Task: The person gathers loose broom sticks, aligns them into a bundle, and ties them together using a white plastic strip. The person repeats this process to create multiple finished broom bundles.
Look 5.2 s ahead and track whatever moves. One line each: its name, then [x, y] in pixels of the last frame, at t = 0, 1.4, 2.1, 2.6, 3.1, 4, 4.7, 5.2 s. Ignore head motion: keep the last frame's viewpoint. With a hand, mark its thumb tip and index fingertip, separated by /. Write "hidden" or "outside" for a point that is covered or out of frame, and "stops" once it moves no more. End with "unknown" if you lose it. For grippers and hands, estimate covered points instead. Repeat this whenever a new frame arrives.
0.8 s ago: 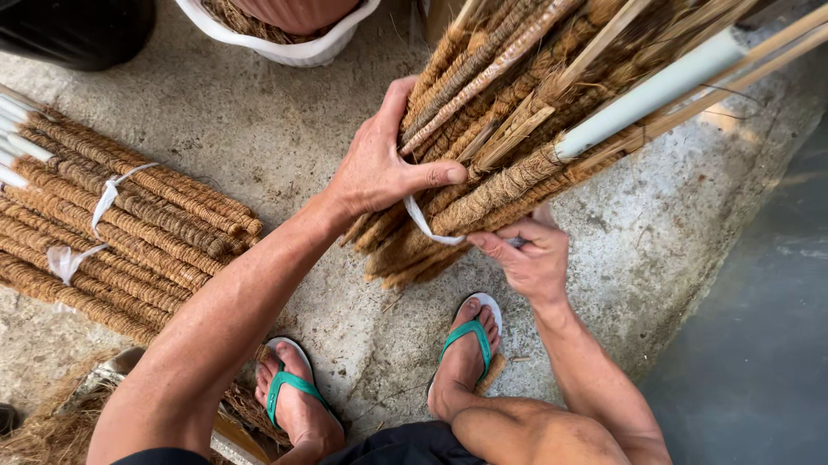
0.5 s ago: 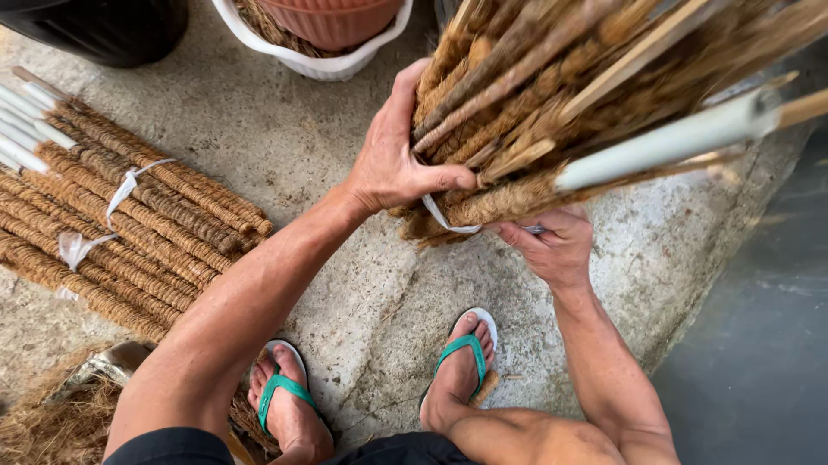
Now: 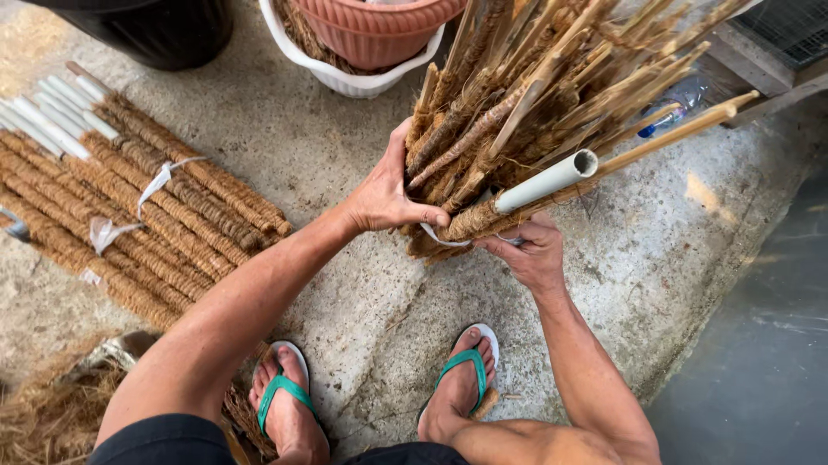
bundle of coir-wrapped sticks: [517, 129] [512, 142] [549, 206] [504, 233] [479, 234] [484, 232] [478, 226] [467, 204]
white plastic strip: [442, 240] [498, 236] [391, 250] [421, 215] [380, 231] [401, 206] [474, 188] [478, 204]
left hand: [447, 228]/[423, 110] [422, 138]/[429, 118] [505, 169]/[487, 163] [545, 192]/[515, 195] [476, 201]/[471, 198] [470, 200]/[461, 189] [492, 214]/[484, 207] [463, 232]/[456, 233]
right hand: [482, 243]/[492, 230] [473, 224]/[480, 228] [501, 277]/[498, 292] [533, 269]/[521, 282] [513, 269]/[503, 280] [502, 279]/[506, 279] [496, 260]/[490, 244] [481, 251]/[480, 244]

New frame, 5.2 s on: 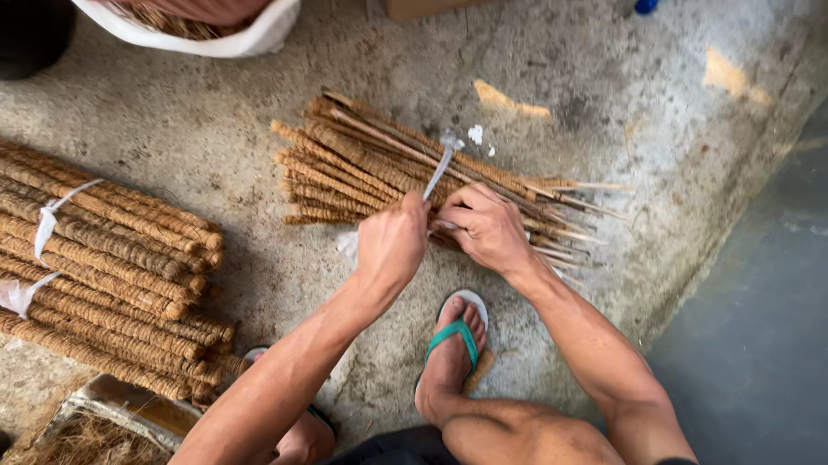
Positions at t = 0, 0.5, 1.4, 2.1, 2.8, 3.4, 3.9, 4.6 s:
bundle of coir-wrapped sticks: [420, 181] [407, 178] [407, 178] [407, 178] [407, 178] [400, 178] [392, 170] [392, 170]
white plastic strip: [439, 172] [440, 175] [452, 161] [447, 190] [455, 206] [454, 215] [444, 209] [435, 175]
left hand: [424, 209]/[417, 210] [426, 233]/[432, 226] [427, 229]/[424, 229] [430, 234]/[427, 234] [426, 254]/[409, 267] [410, 257]/[394, 276] [404, 246]/[410, 255] [420, 222]/[433, 223]
right hand: [447, 229]/[443, 221] [433, 226]/[425, 223] [435, 223]/[428, 213] [448, 242]/[446, 230] [428, 259]/[457, 258] [471, 196]/[499, 193] [462, 219]/[487, 217] [423, 224]/[407, 209]

